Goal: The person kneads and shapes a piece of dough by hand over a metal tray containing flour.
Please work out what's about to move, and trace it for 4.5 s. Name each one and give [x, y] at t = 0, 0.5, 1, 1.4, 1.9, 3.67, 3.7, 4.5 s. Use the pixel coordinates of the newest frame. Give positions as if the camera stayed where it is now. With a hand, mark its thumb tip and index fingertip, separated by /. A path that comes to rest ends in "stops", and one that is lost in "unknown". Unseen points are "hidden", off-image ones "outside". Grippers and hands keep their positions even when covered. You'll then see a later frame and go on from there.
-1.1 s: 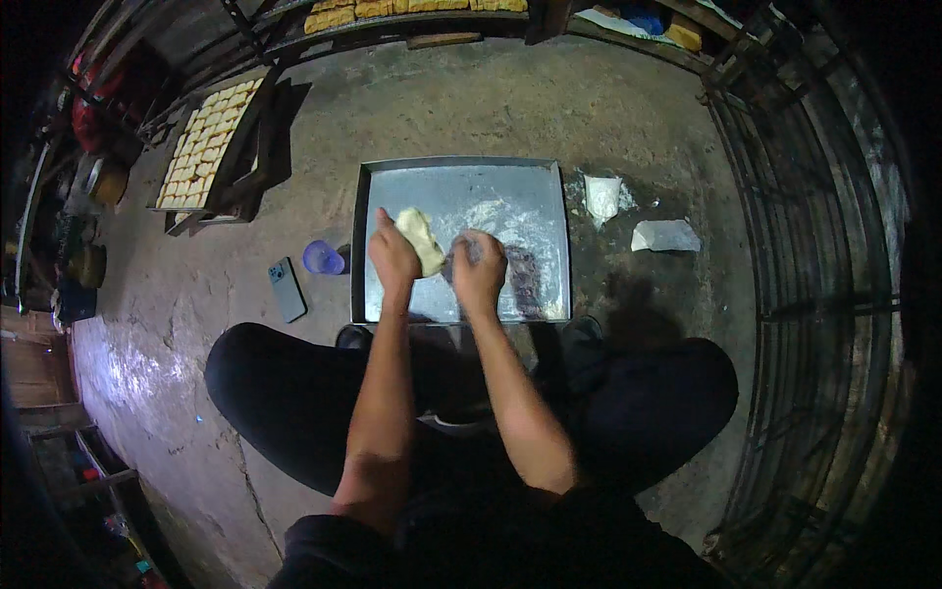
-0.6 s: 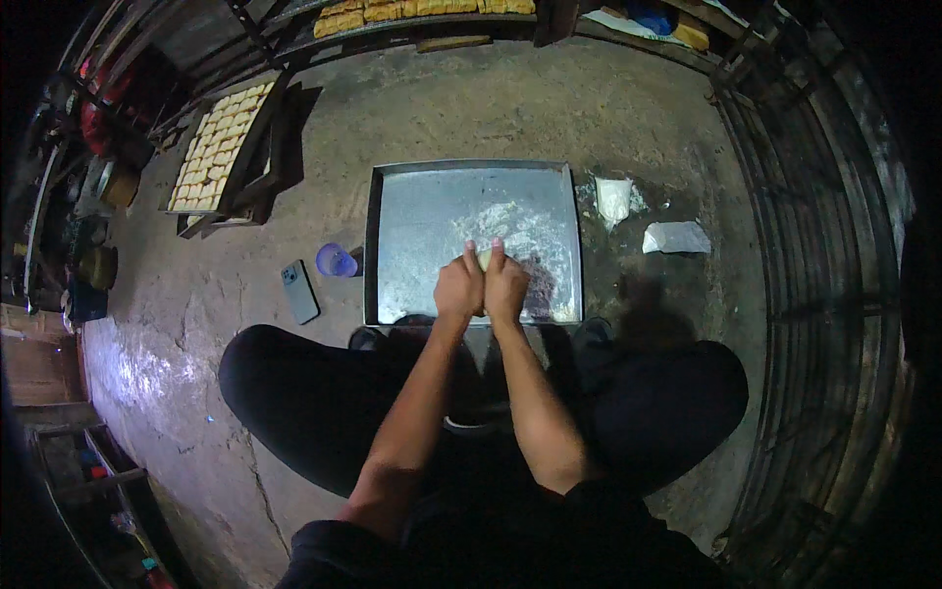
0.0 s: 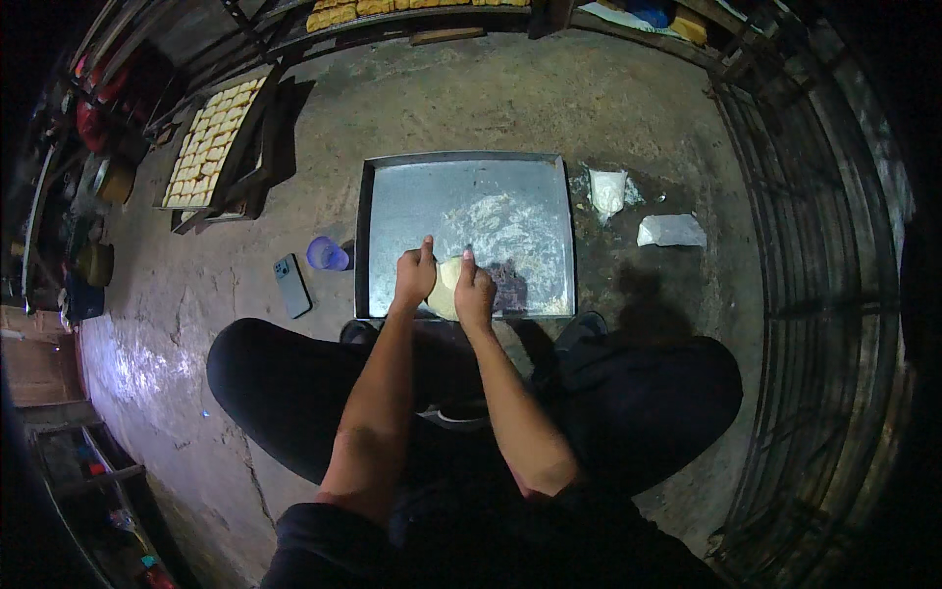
pale piece of dough: [446, 287] [456, 271] [462, 286] [467, 292] [455, 279] [461, 275] [461, 276] [467, 261]
left hand: [430, 237]/[431, 268] [459, 269]/[450, 261] [462, 283]/[451, 275] [461, 294]/[448, 282] [449, 270]/[448, 274] [461, 278]/[458, 275] [459, 277]/[456, 276] [464, 260]/[458, 260]
right hand: [467, 252]/[460, 274] [457, 263]/[462, 255] [458, 289]/[472, 275] [469, 294]/[482, 282] [456, 273]/[470, 261] [466, 275]/[468, 268] [467, 276]/[468, 269] [473, 261]/[479, 249]

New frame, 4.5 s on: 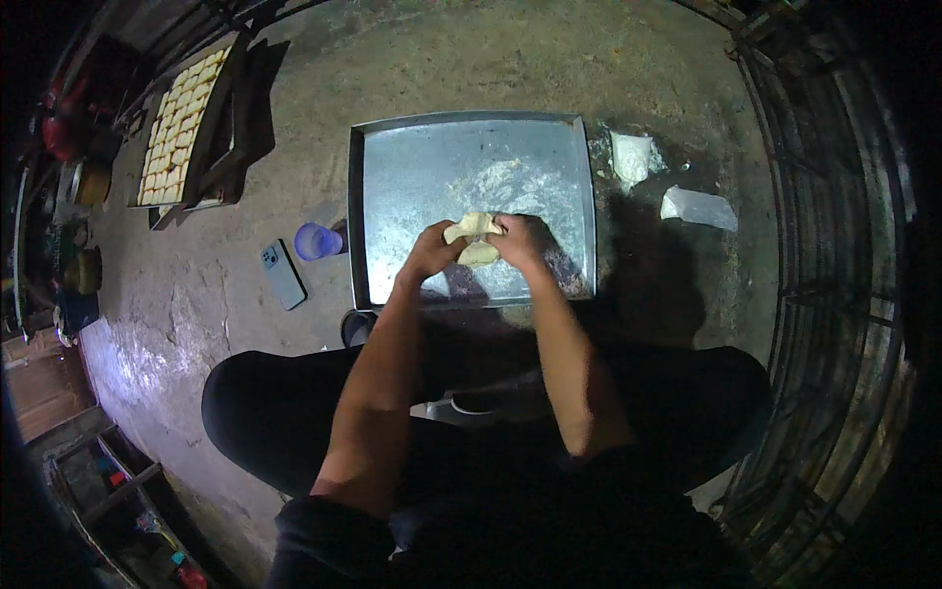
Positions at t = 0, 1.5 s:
left hand: [472, 238]/[465, 236] [469, 261]/[465, 225]

